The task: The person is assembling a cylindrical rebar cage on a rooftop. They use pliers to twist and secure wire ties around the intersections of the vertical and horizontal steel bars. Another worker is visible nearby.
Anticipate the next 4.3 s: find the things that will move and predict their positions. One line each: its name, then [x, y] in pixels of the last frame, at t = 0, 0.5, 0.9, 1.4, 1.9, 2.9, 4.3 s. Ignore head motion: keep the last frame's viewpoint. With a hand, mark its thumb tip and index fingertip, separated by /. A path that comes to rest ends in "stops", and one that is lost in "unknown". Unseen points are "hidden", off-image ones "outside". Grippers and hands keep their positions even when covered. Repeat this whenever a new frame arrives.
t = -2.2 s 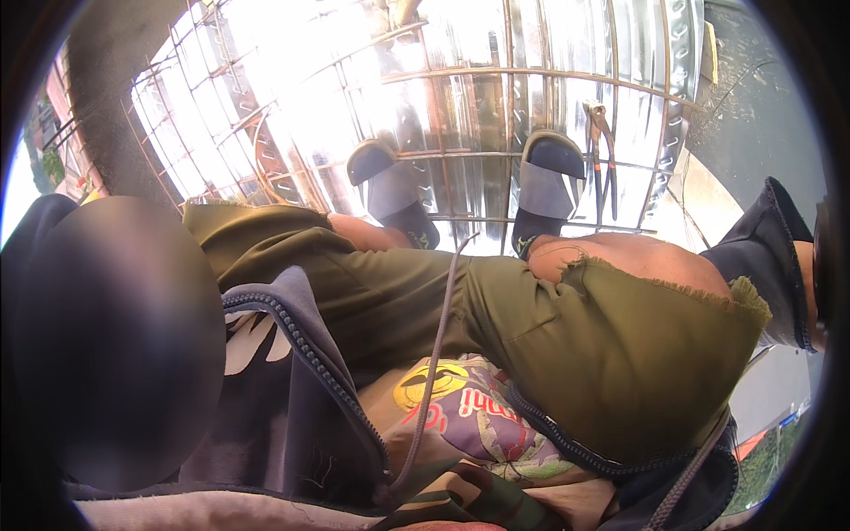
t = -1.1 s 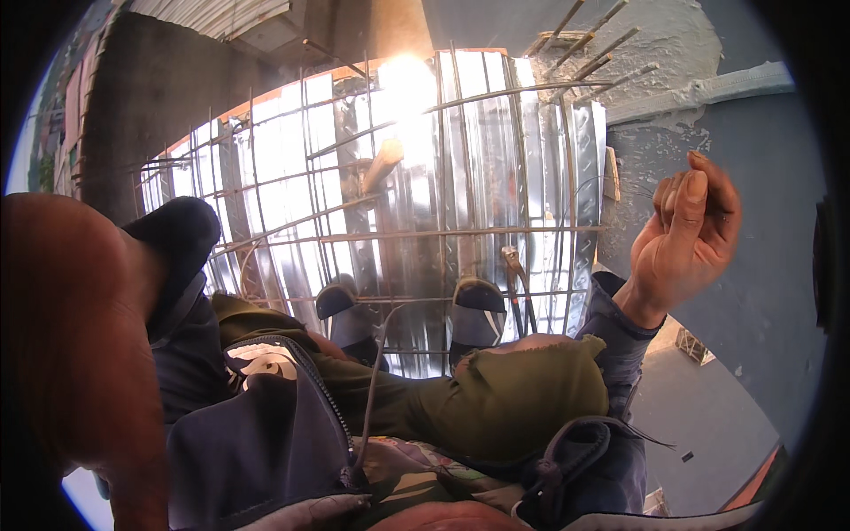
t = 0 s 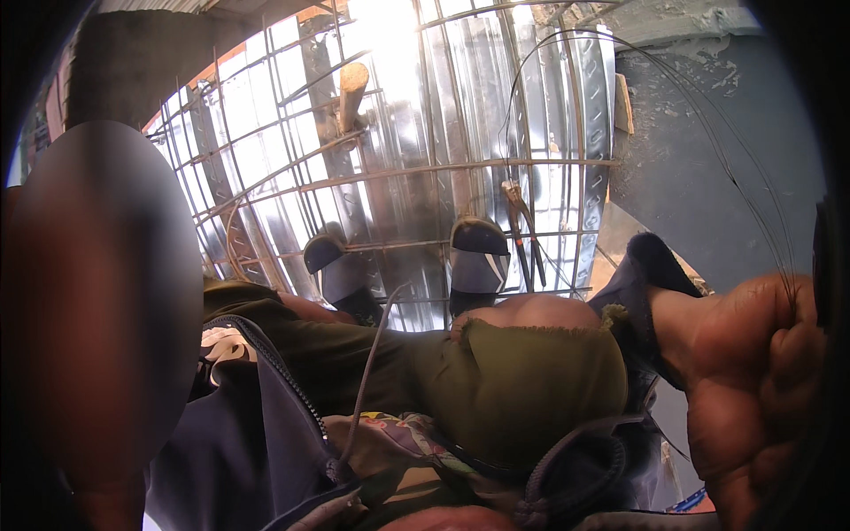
thin steel tie wire: [673, 82] hidden hidden hidden [447, 171] [436, 140] [432, 145]
left hand: [142, 435]/[130, 471] [405, 175]/[423, 157] [415, 159]/[430, 145] [408, 173]/[426, 141] [413, 166]/[428, 143] [413, 163]/[410, 155] [420, 167]/[420, 161]
right hand: [811, 346]/[799, 348] [670, 126]/[658, 119] [478, 180]/[473, 174] [466, 189]/[465, 185] [455, 183]/[456, 179] [443, 167]/[444, 167] [413, 176]/[435, 159]

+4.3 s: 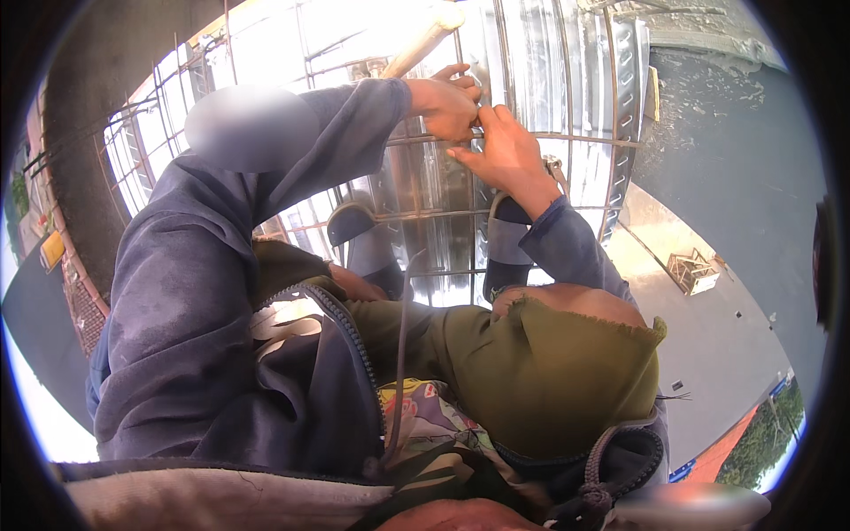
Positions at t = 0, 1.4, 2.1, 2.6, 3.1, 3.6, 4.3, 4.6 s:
thin steel tie wire: [477, 114] [481, 123] [474, 119] [484, 132] stops
left hand: [464, 136]/[459, 130] [455, 121]/[455, 123] [451, 116]/[455, 121] [456, 123]/[466, 129] [463, 138]/[465, 128] stops
right hand: [457, 145]/[479, 129] [496, 131]/[492, 128] [472, 142]/[477, 141] [494, 149]/[498, 152] [491, 162]/[493, 153] [474, 182]/[484, 143] [463, 166]/[464, 143] [462, 161]/[462, 145]

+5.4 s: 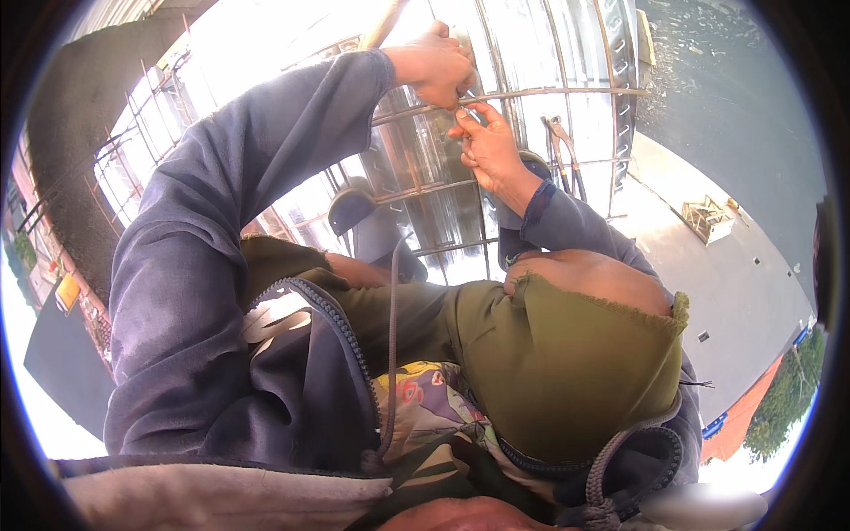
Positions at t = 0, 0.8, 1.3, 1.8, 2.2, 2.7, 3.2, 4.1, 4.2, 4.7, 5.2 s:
left hand: [447, 105]/[455, 91] [439, 102]/[454, 89] [444, 104]/[461, 81] [454, 104]/[453, 90] [466, 95]/[465, 89] [465, 84]/[466, 81] [456, 88]/[457, 89] [459, 100]/[464, 95] stops
right hand: [462, 112]/[463, 108] [462, 137]/[471, 113] [460, 122]/[464, 106] [462, 112]/[462, 113] [457, 112]/[454, 121] [462, 109]/[456, 118] [466, 109]/[462, 119] [500, 120]/[506, 129] [500, 122]/[506, 127] [480, 139]/[478, 110] [459, 133]/[464, 105]

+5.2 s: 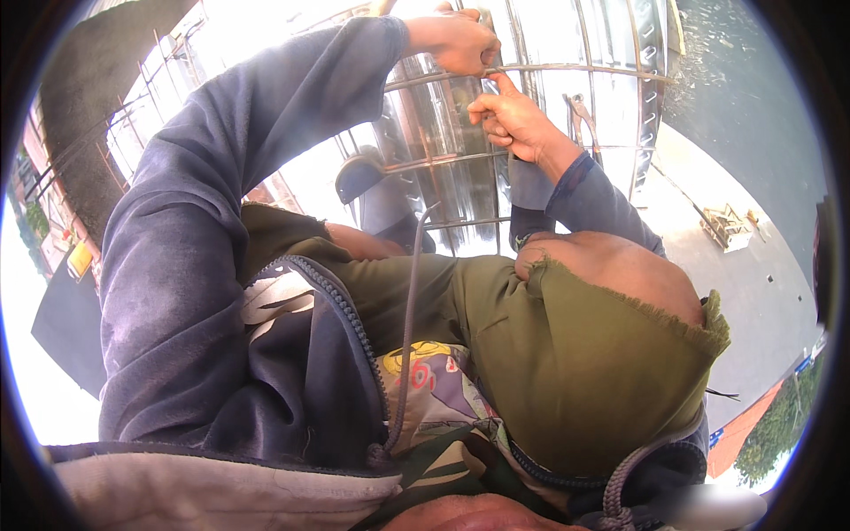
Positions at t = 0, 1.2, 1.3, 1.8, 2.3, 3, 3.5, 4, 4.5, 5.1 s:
thin steel tie wire: [487, 73] [492, 69] [490, 67] [481, 63] [479, 78] [468, 64] [473, 53] [483, 68] [475, 85] [481, 89]
left hand: [478, 76]/[477, 62] [466, 83]/[487, 58] [470, 82]/[490, 55] [473, 74]/[486, 46] [470, 72]/[487, 55] [461, 66]/[470, 55] [463, 54]/[490, 24] [462, 68]/[484, 48] [459, 96]/[453, 85] [482, 89]/[491, 101]
right hand: [473, 104]/[481, 78] [512, 97]/[505, 67] [506, 88]/[502, 69] [506, 60]/[491, 60] [491, 96]/[490, 91] [477, 92]/[476, 87] [480, 60]/[487, 58] [501, 98]/[502, 93] [506, 116]/[505, 114] [598, 173]/[601, 159]

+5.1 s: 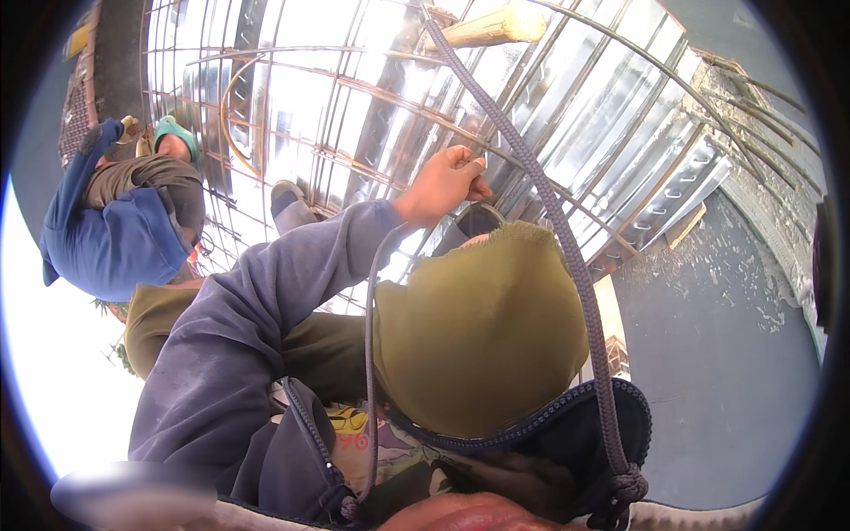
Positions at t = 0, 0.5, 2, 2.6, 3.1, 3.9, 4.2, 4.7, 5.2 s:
long-handled steel pliers: [547, 244] [553, 248] [543, 172] [531, 176] [531, 193] [523, 232] [536, 233] [532, 229] [536, 211]
thin steel tie wire: [481, 154] [488, 151] [508, 158] [504, 161] [499, 159] hidden hidden hidden hidden
left hand: [481, 155]/[481, 169] [480, 159]/[486, 173] [502, 170]/[516, 192] [501, 172]/[513, 197] [507, 173]/[510, 198] [540, 171]/[550, 191] [546, 174]/[555, 195] [539, 167]/[548, 187] [544, 165]/[553, 188]
right hand: [526, 276]/[537, 267] [531, 275]/[557, 262] [544, 212]/[557, 201] [534, 217]/[555, 185] [529, 233]/[537, 228] [497, 409]/[509, 402] [582, 403]/[609, 370] [476, 416]/[514, 401] [518, 254]/[546, 246]

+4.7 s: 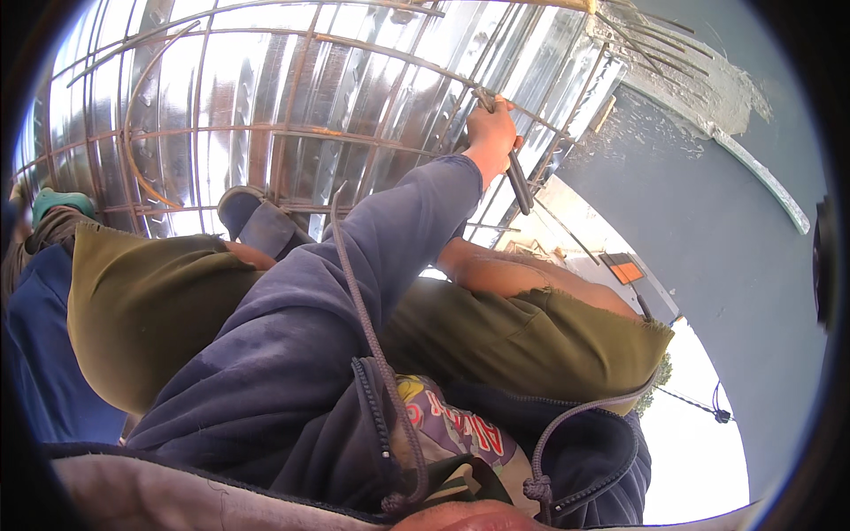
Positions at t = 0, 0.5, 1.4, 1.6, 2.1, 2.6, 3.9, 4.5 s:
long-handled steel pliers: [507, 149] [505, 133] [516, 123] [523, 132] [512, 135] [525, 127] [534, 117] [523, 140]
left hand: [497, 98]/[508, 112] [503, 95]/[510, 111] [523, 129]/[526, 131] [525, 139]/[521, 139] [527, 148]/[527, 143] [535, 144]/[548, 133] [545, 125]/[543, 127] [525, 150]/[526, 145]
right hand: [552, 311]/[562, 285] [503, 172]/[519, 159] [542, 158]/[552, 130] [556, 152]/[558, 149] [517, 186]/[521, 190] [538, 159]/[548, 165] [557, 155]/[573, 141] [519, 174]/[535, 181]

